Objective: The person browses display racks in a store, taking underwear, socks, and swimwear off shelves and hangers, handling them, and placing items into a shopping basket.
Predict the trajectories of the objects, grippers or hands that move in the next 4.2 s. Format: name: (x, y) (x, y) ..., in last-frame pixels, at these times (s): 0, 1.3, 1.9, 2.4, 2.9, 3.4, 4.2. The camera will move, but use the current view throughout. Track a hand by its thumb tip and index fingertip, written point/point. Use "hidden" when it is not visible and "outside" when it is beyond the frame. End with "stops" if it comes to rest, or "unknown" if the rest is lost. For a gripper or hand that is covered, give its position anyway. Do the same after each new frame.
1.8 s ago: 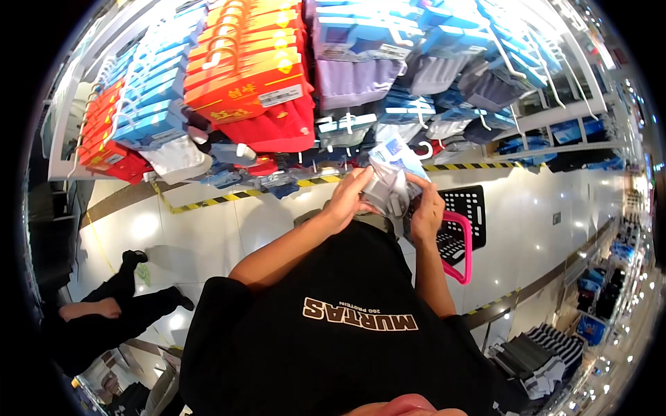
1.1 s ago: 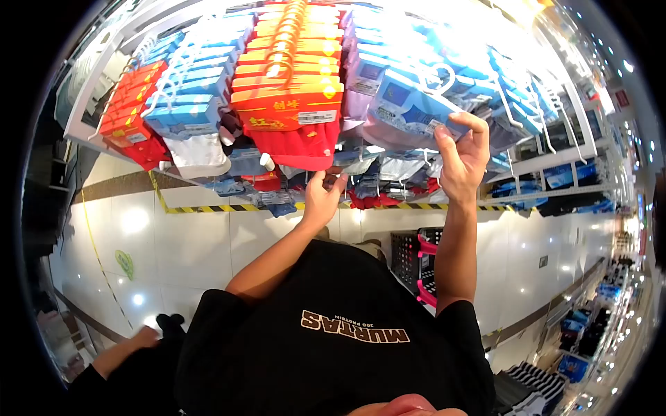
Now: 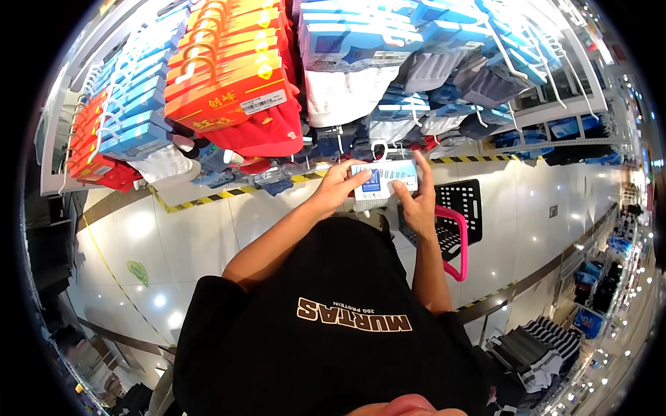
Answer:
pale green underwear pack: (381, 185) (394, 179) (375, 166) (347, 155) (345, 140) (342, 135) (342, 135)
white underwear pack with blue header: (394, 122) (394, 122) (394, 122) (394, 122) (394, 122) (391, 122) (406, 178)
left hand: (368, 172)/(373, 170) (355, 170)/(361, 168) (359, 170)/(364, 165) (337, 174)/(337, 167) (318, 148)/(312, 150) (325, 176)/(320, 169) (392, 178)/(390, 183)
right hand: (394, 183)/(415, 153) (414, 182)/(403, 173) (390, 181)/(384, 173) (361, 156)/(356, 156) (415, 130)/(430, 123) (403, 128)/(416, 121) (423, 185)/(421, 174)

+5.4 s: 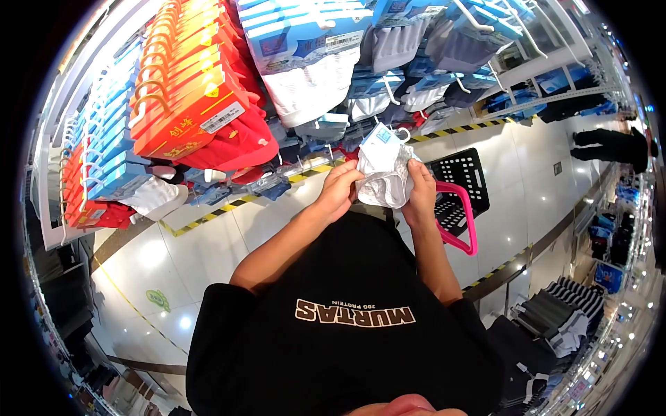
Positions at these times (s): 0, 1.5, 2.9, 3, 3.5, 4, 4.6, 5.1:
white underwear pack with blue header: (384, 168) (371, 98) stops
grey underwear pack with blue header: (399, 31) (399, 31) (382, 164) (379, 162) (382, 162) (381, 157) (435, 34) (394, 32)
left hand: (362, 173)/(372, 164) (347, 175)/(348, 173) (364, 165)/(368, 162) (365, 163)/(368, 158) (363, 163)/(370, 156) (370, 161)/(375, 157) (359, 158)/(360, 157) (377, 164)/(377, 164)
right hand: (413, 162)/(402, 157) (427, 54)/(441, 43) (391, 175)/(392, 158) (375, 189)/(382, 163) (412, 154)/(399, 160) (404, 158)/(401, 144) (466, 35)/(477, 18) (490, 53)/(499, 44)

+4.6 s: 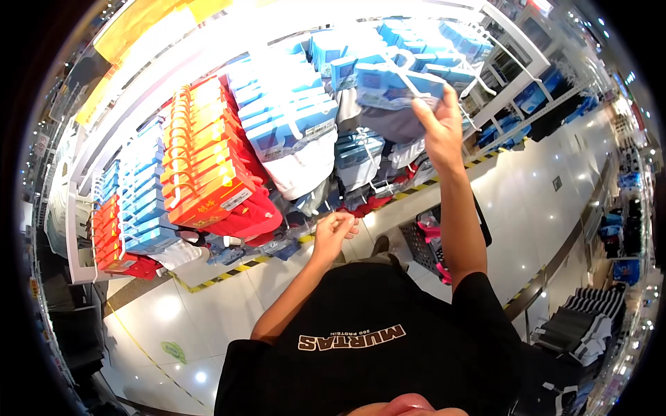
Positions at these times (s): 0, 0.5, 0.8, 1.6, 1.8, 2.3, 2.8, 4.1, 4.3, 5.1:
grey underwear pack with blue header: (395, 102) (365, 104) stops
dark grey underwear pack with blue header: (432, 97) (432, 97) (435, 97) (447, 180) (453, 183) (449, 176) (447, 183) (429, 93) stops
off-white underwear pack with blue header: (407, 152) (407, 152) (407, 152) (407, 152) (407, 152) (407, 152) (407, 152) (407, 152) (406, 146) (446, 193)
left hand: (351, 220)/(353, 218) (368, 223)/(369, 222) (392, 217)/(391, 217) (441, 198)/(437, 187) (443, 186)/(446, 182) (447, 183)/(448, 187) (421, 195)/(425, 194) (419, 215)/(418, 217) (423, 213)/(423, 216) (458, 197)/(457, 194)
right hand: (416, 101)/(425, 80) (446, 106)/(454, 93) (459, 89)/(464, 77) (468, 160)/(465, 140) (467, 170)/(463, 166) (459, 189)/(455, 181) (471, 177)/(465, 177) (447, 123)/(448, 107) (431, 138)/(434, 119) (470, 173)/(465, 164)

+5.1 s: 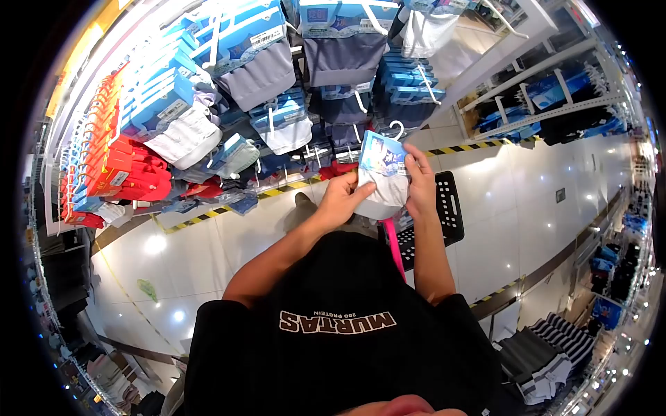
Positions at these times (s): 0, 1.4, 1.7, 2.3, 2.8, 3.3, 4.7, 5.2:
off-white underwear pack with blue header: (382, 175) (366, 156) (358, 123) (349, 108) stops
navy underwear pack with blue header: (409, 105) (409, 105) (409, 105) (409, 105) (398, 96) (435, 156) (383, 172) (386, 171)
left hand: (373, 185)/(378, 180) (344, 186)/(347, 182) (337, 187)/(336, 182) (327, 192)/(330, 191) (324, 192)/(327, 192) (352, 183)/(355, 177) (366, 186)/(363, 186) (378, 195)/(365, 175)
right hand: (406, 156)/(404, 143) (388, 158)/(379, 153) (377, 120)/(368, 119) (421, 114)/(428, 109) (414, 100)/(427, 98) (453, 144)/(452, 138) (398, 173)/(390, 175) (387, 177)/(390, 174)

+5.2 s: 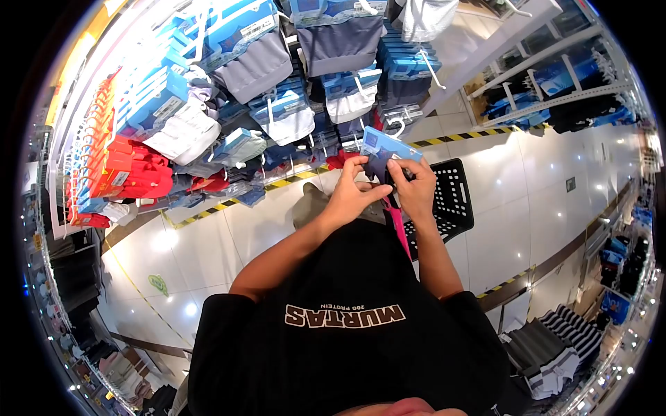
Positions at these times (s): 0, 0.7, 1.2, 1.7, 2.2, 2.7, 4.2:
navy underwear pack with blue header: (388, 158) (423, 142) (419, 97) (415, 88) stops
white boxer briefs pack with blue header: (427, 15) (427, 15) (427, 15) (427, 15) outside (489, 78) (412, 143)
left hand: (381, 183)/(368, 163) (361, 184)/(363, 180) (358, 190)/(360, 189) (352, 192)/(354, 192) (342, 191)/(344, 190) (357, 181)/(359, 179) (405, 156)/(409, 153)
right hand: (391, 164)/(393, 162) (444, 138)/(452, 128) (433, 86)/(435, 80) (453, 44)/(460, 39) outside (523, 83)/(521, 63) (432, 145)/(434, 126)

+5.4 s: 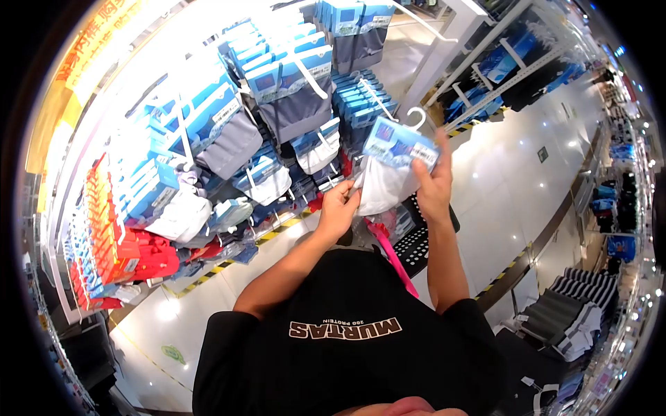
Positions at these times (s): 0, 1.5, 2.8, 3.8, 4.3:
white boxer briefs pack with blue header: (391, 166) (365, 51) (365, 51) hidden hidden
black shopping basket with pink handle: (409, 237) (434, 216) (539, 178) (570, 139) (569, 125)
left hand: (361, 191)/(364, 187) (395, 274)/(408, 267) (500, 188)/(502, 183) (554, 147)/(552, 144) (555, 135)/(555, 132)
right hand: (416, 161)/(435, 133) (412, 271)/(409, 273) (511, 193)/(510, 200) (553, 149)/(553, 159) (560, 138)/(560, 146)

